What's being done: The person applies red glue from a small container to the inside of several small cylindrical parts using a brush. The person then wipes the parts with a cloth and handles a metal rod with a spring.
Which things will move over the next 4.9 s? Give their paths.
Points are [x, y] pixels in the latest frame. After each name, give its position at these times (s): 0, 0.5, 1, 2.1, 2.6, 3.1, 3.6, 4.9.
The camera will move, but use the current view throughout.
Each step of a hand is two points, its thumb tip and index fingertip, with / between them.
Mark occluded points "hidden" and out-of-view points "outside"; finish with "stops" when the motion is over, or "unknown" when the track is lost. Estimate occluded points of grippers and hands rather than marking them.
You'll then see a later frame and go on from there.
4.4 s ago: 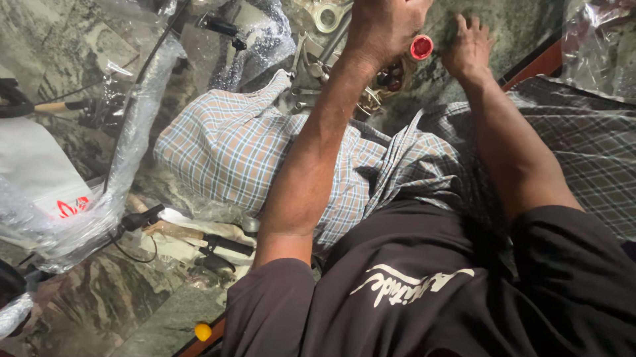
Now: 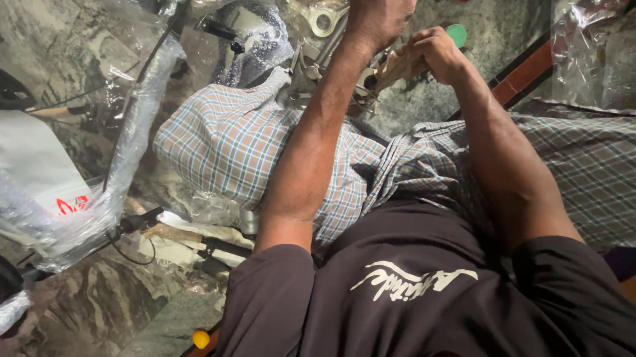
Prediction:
crumpled tan cloth: [399, 65] [390, 47] [406, 6] [390, 2] outside outside outside outside
left hand: outside/[403, 4] [398, 14]/[392, 23] [397, 10]/[409, 7] [400, 7]/outside outside outside outside outside
right hand: [413, 56]/[409, 59] [434, 18]/[427, 7] [389, 23]/outside [397, 0]/[382, 24] outside [326, 64]/[322, 16] [337, 57]/outside outside

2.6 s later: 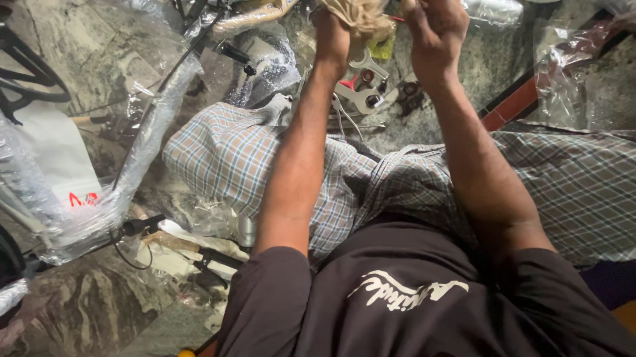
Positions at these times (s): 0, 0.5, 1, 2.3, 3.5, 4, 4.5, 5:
crumpled tan cloth: [360, 17] [310, 13] [352, 18] [340, 9] [337, 44] [321, 49] [311, 71] [311, 71]
small clear plastic packet: hidden hidden hidden hidden hidden hidden [364, 8] [375, 32]
left hand: [389, 28]/[384, 20] [301, 2]/[316, 9] outside [347, 11]/[363, 3] [338, 24]/[333, 12] [338, 15]/outside [375, 9]/outside [380, 0]/[382, 8]
right hand: [410, 4]/[406, 6] [327, 77]/[324, 36] [337, 71]/[354, 15] [442, 1]/outside outside unknown

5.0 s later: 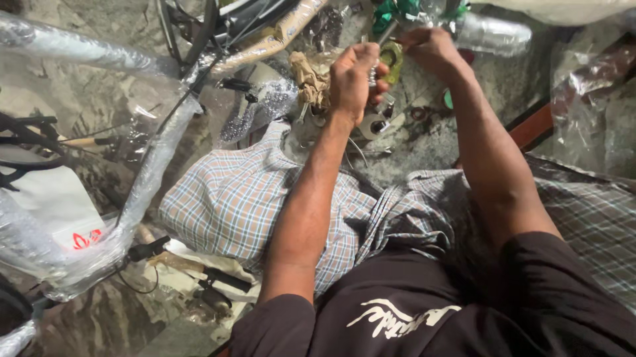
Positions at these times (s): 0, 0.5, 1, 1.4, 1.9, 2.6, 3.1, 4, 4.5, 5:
red-handled screwdriver: [465, 56] [453, 56] [465, 55] [438, 64] [419, 164] [448, 162] [425, 135] [445, 117] [434, 133] [430, 127]
small clear plastic packet: [372, 75] [383, 61] [379, 59] [370, 105] [383, 171] [375, 116] [369, 123] [402, 110] [376, 102] [388, 101]
left hand: [376, 47]/[380, 50] [392, 60]/[390, 50] [385, 56]/[389, 56] [344, 70]/[394, 71] [374, 139]/[424, 124] [377, 102]/[382, 101] [345, 91]/[387, 96] [403, 117]/[418, 103] [381, 94]/[390, 94] [384, 93]/[398, 89]
right hand: [419, 40]/[411, 35] [409, 53]/[414, 46] [431, 48]/[433, 47] [430, 72]/[436, 62] [401, 157]/[394, 147] [427, 137]/[420, 132] [424, 138]/[419, 120] [420, 110]/[425, 114] [425, 130]/[425, 122] [417, 123]/[427, 128]

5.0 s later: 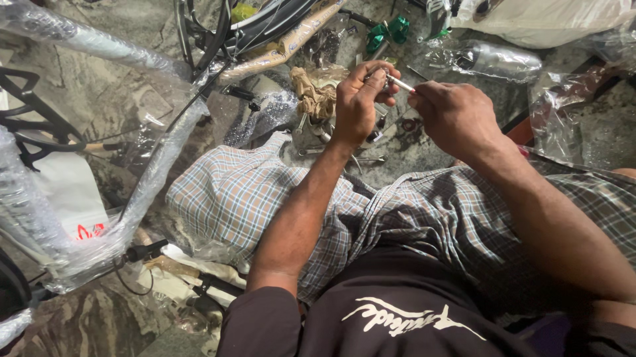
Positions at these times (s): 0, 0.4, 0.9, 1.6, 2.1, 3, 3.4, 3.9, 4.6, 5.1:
red-handled screwdriver: [422, 96] [469, 129] [469, 109] [474, 104] [474, 106] [447, 115] [466, 99] [489, 93] hidden hidden
small clear plastic packet: [383, 79] [384, 86] [381, 81] [378, 74] [381, 73] hidden hidden [374, 89] [381, 100] hidden
left hand: [379, 72]/[392, 68] [386, 79]/[389, 77] [393, 102]/[406, 94] [372, 60]/[383, 59] [376, 65]/[385, 60] [374, 81]/[375, 83] [406, 86]/[412, 87] [368, 60]/[385, 69] [367, 72]/[404, 65] [411, 99]/[412, 81]
right hand: [411, 97]/[420, 104] [417, 106]/[416, 103] [422, 79]/[423, 80] [404, 76]/[423, 89] [402, 77]/[424, 101] [398, 93]/[403, 107] [418, 74]/[425, 78] [458, 77]/[453, 75] [391, 90]/[386, 85] [414, 91]/[416, 92]

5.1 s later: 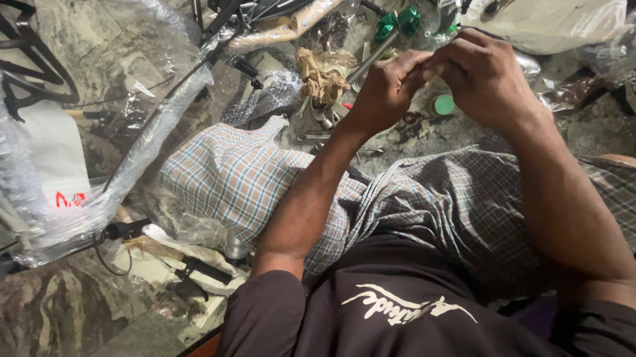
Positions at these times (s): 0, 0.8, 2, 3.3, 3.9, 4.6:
small clear plastic packet: hidden hidden [454, 60] [413, 74] [414, 70] [422, 67]
left hand: [434, 72]/[434, 56] [423, 59]/[424, 54] [419, 55]/[434, 51] [389, 51]/[413, 51] stops
right hand: [437, 64]/[438, 66] [443, 42]/[439, 56] [442, 59]/[458, 51] [436, 68]/[434, 66] [435, 69]/[437, 69] [448, 67]/[449, 67]

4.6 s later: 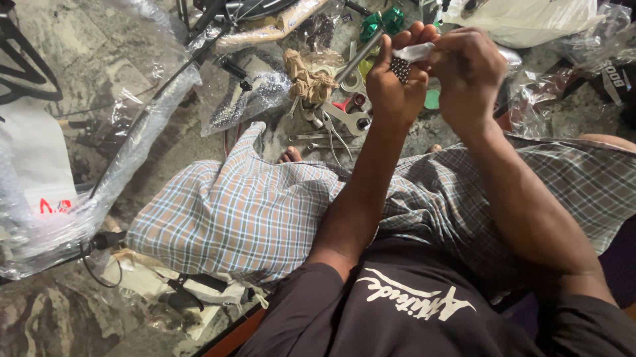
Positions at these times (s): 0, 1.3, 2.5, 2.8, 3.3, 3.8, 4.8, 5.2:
small clear plastic packet: [414, 52] [439, 47] hidden hidden hidden hidden hidden hidden
bunch of small steel ball bearings: [399, 68] [389, 62] hidden hidden [435, 84] [432, 80] [383, 79] [382, 85]
small metal bearing cup with red paste inside: hidden hidden hidden hidden [402, 111] [391, 102] [355, 74] [360, 82]
left hand: [379, 42]/[402, 39] [367, 37]/[389, 34] [445, 55]/[443, 76] [463, 71]/[459, 61] [402, 109]/[400, 102] [413, 118]/[408, 113] [338, 61]/[353, 66] [351, 72]/[358, 76]
right hand: [439, 51]/[441, 51] [463, 35]/[457, 34] [436, 61]/[418, 71] [451, 61]/[423, 64] [449, 68]/[438, 68] [444, 64]/[435, 63] [391, 82]/[383, 63] [388, 86]/[382, 72]

